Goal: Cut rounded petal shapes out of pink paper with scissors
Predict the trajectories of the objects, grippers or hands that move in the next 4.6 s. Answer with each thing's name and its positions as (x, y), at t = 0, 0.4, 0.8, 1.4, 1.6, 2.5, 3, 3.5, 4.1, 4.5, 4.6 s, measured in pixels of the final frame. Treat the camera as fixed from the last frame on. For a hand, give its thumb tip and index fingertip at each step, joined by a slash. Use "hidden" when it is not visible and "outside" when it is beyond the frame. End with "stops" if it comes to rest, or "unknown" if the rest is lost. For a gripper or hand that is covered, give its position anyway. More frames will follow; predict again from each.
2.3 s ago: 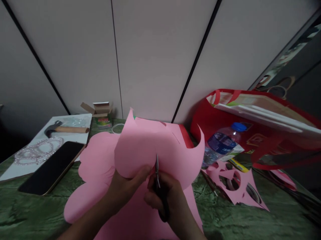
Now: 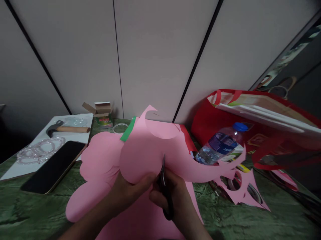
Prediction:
left hand: (152, 172)/(152, 174) (150, 172)/(152, 170) (150, 171)/(146, 171) (149, 172)/(144, 176) (147, 168)/(144, 173) (152, 170)/(153, 174) (151, 169)/(147, 159) (150, 167)/(143, 153) (148, 164)/(143, 163) (153, 168)/(147, 164) (153, 170)/(149, 162)
right hand: (144, 196)/(154, 187) (145, 196)/(156, 189) (145, 193)/(157, 191) (148, 194)/(157, 193) (147, 193)/(156, 192) (145, 195)/(151, 183) (146, 193)/(155, 187) (146, 192)/(157, 190) (146, 191)/(156, 190) (146, 192)/(156, 187) (148, 191)/(156, 184)

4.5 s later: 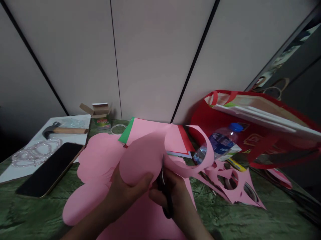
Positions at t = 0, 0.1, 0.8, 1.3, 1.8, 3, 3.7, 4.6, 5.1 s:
black-handled scissors: (164, 186) (165, 185) (165, 185) (165, 184) (164, 182) (158, 184) (158, 183) (158, 182) (156, 180)
left hand: (151, 169)/(145, 165) (151, 171)/(147, 163) (150, 170)/(144, 163) (147, 168)/(142, 160) (144, 165)/(141, 158) (150, 170)/(153, 172) (150, 170)/(152, 176) (149, 167)/(150, 169) (147, 168)/(145, 174)
right hand: (145, 194)/(154, 188) (146, 193)/(155, 185) (147, 194)/(155, 186) (147, 193)/(156, 187) (146, 191)/(154, 187) (141, 195)/(150, 186) (141, 192)/(151, 186) (142, 187)/(150, 184) (143, 186)/(149, 185)

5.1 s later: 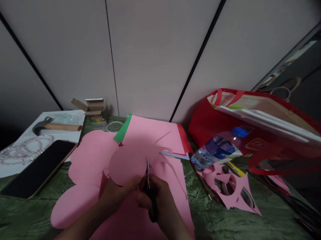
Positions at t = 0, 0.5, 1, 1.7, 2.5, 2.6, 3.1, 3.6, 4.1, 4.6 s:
left hand: (139, 175)/(138, 181) (141, 177)/(142, 181) (138, 179)/(137, 186) (138, 172)/(134, 181) (145, 178)/(147, 180) (145, 178)/(147, 179) (144, 178)/(145, 176) (142, 178)/(140, 192) (142, 180)/(141, 194) (138, 174)/(134, 186)
right hand: (134, 196)/(141, 193) (133, 200)/(143, 196) (132, 200)/(141, 197) (131, 198)/(140, 197) (133, 204)/(141, 190) (132, 205)/(140, 191) (133, 202)/(143, 194) (134, 199)/(142, 195) (137, 198)/(142, 197) (132, 198)/(140, 196)

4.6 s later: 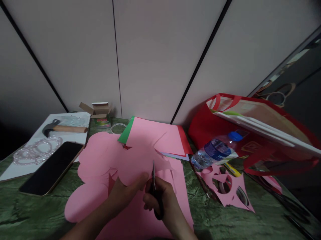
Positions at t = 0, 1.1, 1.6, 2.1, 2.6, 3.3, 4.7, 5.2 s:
left hand: (145, 173)/(142, 184) (147, 177)/(147, 171) (146, 176)/(143, 169) (145, 174)/(142, 170) (144, 174)/(139, 179) (147, 174)/(144, 165) (150, 176)/(149, 189) (147, 176)/(149, 170)

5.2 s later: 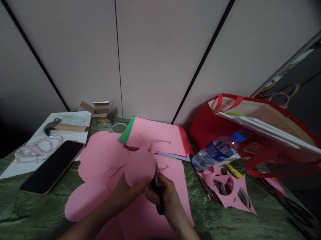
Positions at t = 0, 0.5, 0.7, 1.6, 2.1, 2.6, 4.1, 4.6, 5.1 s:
left hand: (148, 175)/(150, 169) (149, 174)/(150, 166) (148, 175)/(150, 166) (149, 176)/(149, 165) (148, 175)/(149, 167) (148, 176)/(147, 179) (150, 175)/(151, 173) (150, 176)/(146, 174) (150, 177)/(150, 177)
right hand: (141, 194)/(150, 187) (142, 197)/(152, 187) (142, 196)/(151, 188) (142, 195)/(152, 188) (144, 195)/(153, 189) (144, 194)/(150, 188) (142, 205)/(151, 186) stops

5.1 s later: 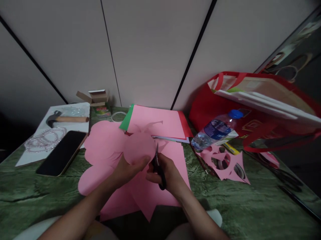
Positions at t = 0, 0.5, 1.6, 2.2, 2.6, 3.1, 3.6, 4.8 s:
left hand: (148, 156)/(149, 157) (149, 157)/(149, 156) (148, 156)/(146, 153) (146, 156)/(142, 161) (145, 155)/(139, 163) (145, 155)/(141, 161) (147, 157)/(140, 165) (144, 156)/(138, 163)
right hand: (143, 178)/(150, 165) (142, 178)/(150, 165) (143, 176)/(151, 166) (144, 173)/(151, 166) (145, 171)/(150, 167) (144, 174)/(150, 166) stops

